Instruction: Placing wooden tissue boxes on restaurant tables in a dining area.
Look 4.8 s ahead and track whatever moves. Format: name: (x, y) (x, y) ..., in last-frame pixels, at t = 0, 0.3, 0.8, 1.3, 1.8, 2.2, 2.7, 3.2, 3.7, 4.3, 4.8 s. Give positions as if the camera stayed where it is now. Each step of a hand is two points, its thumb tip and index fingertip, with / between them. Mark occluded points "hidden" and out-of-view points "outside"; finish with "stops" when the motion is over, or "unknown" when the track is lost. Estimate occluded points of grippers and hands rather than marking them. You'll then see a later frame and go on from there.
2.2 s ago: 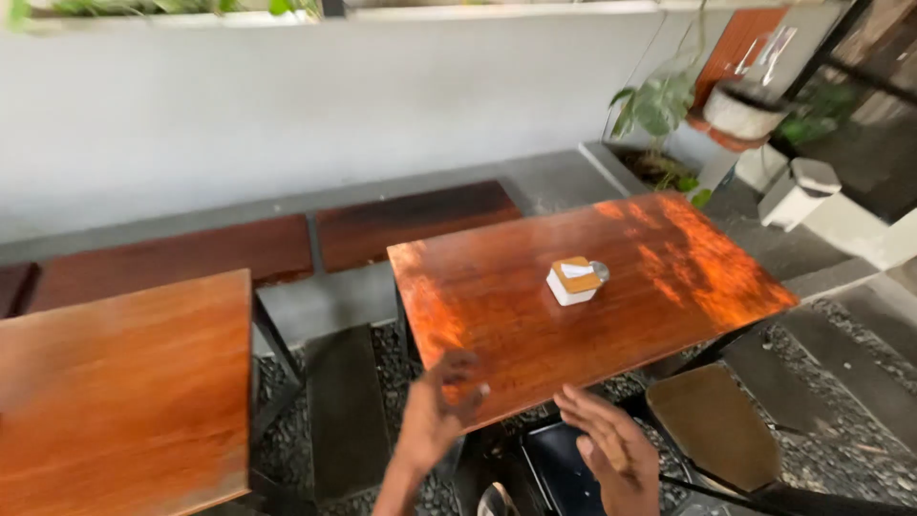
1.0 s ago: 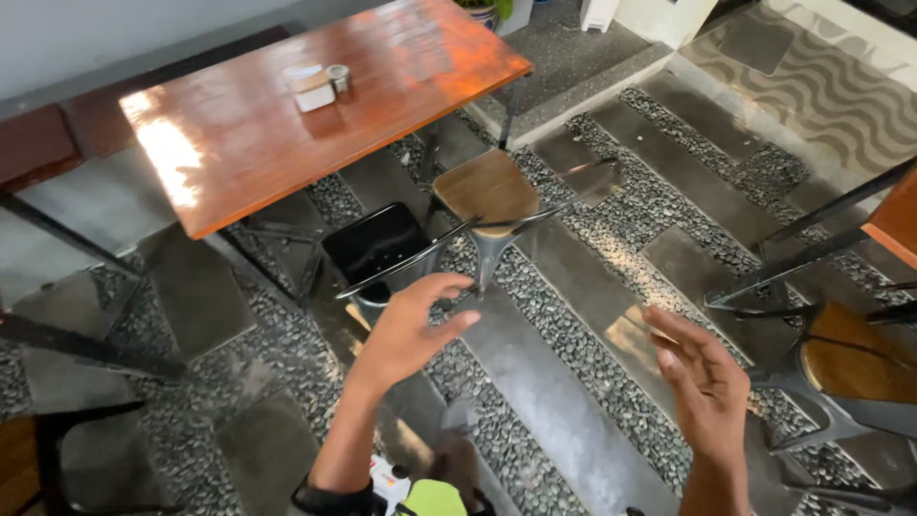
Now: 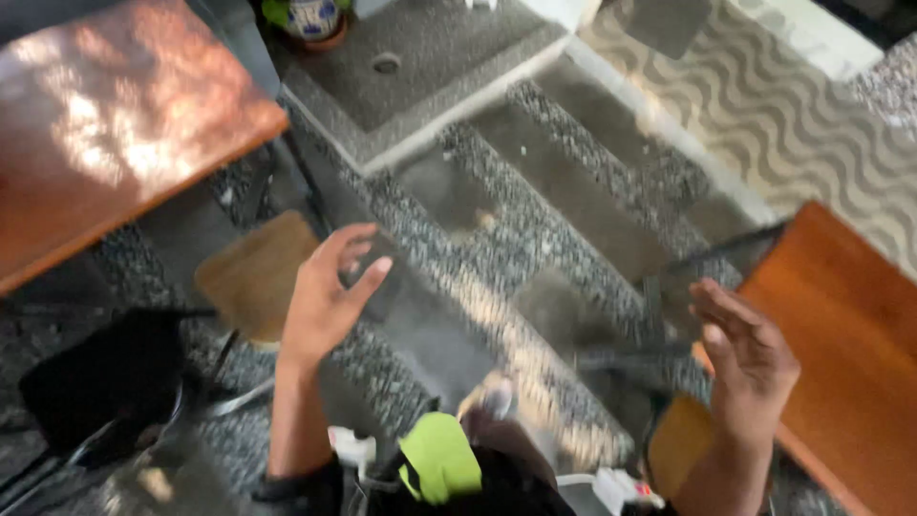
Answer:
left hand: (386, 263)/(370, 230) (471, 179)/(451, 155) (580, 16)/(572, 7) outside outside outside outside outside outside outside outside
right hand: (710, 323)/(717, 296) (736, 175)/(743, 153) (812, 47)/(803, 57) outside outside outside outside outside outside outside outside

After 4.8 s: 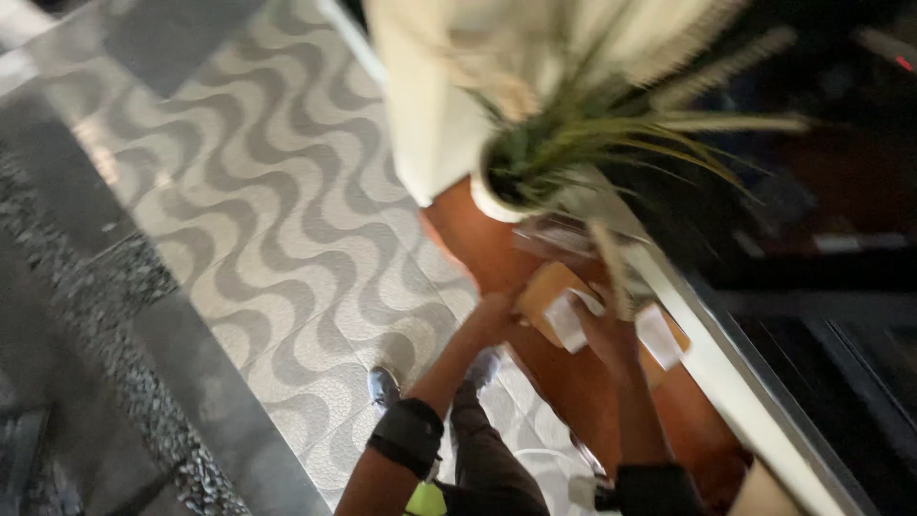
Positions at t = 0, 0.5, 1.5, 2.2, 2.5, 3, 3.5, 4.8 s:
tissue box with wooden lid: (560, 307) (407, 323) outside outside outside outside outside outside
left hand: (529, 324)/(531, 290) (322, 384)/(307, 316) outside outside outside outside outside outside
right hand: (572, 300)/(592, 284) (485, 370)/(484, 278) outside outside outside outside outside outside

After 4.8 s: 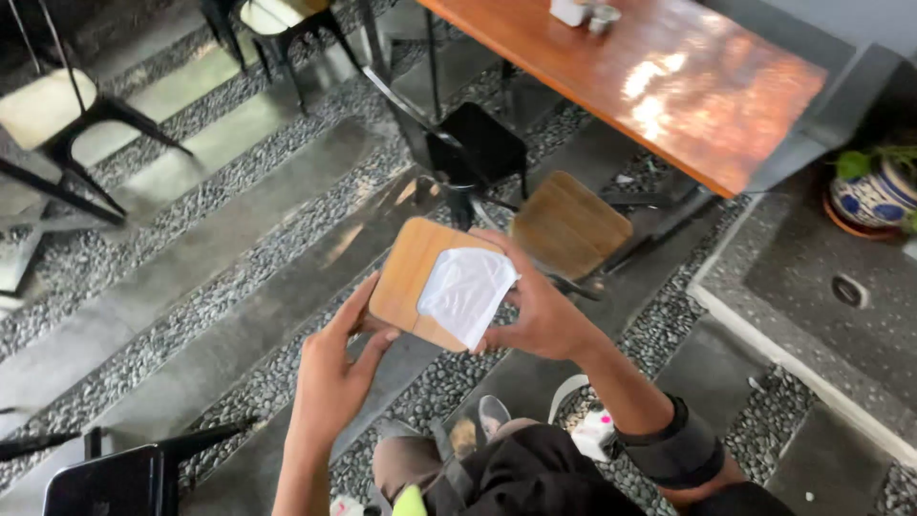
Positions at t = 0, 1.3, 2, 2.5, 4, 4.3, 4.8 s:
tissue box with wooden lid: (437, 284) (82, 85) (65, 70) (1, 58) outside (6, 75) (31, 92)
left hand: (391, 336)/(369, 273) (46, 124)/(37, 80) (28, 81)/(46, 42) outside/(3, 25) outside outside/(8, 68) (1, 99)/(23, 87)
right hand: (475, 347)/(478, 232) (77, 113)/(123, 52) (36, 107)/(110, 61) outside/(55, 57) outside/(47, 49) outside/(48, 64) (6, 114)/(70, 90)

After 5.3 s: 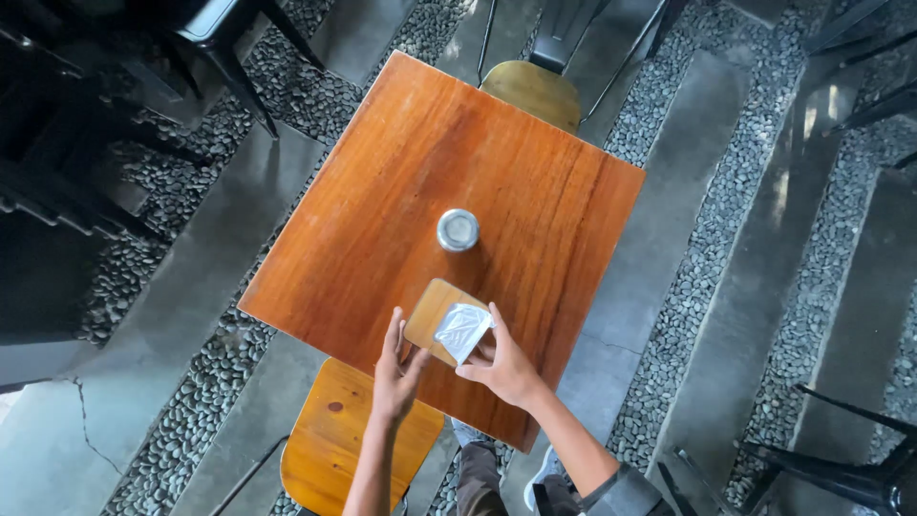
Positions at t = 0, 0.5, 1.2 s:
tissue box with wooden lid: (449, 324) (429, 280) (403, 289)
left hand: (428, 353)/(396, 312) (450, 315)/(379, 278) (439, 326)/(359, 284)
right hand: (461, 368)/(494, 307) (486, 354)/(504, 303) (619, 421)/(638, 363)

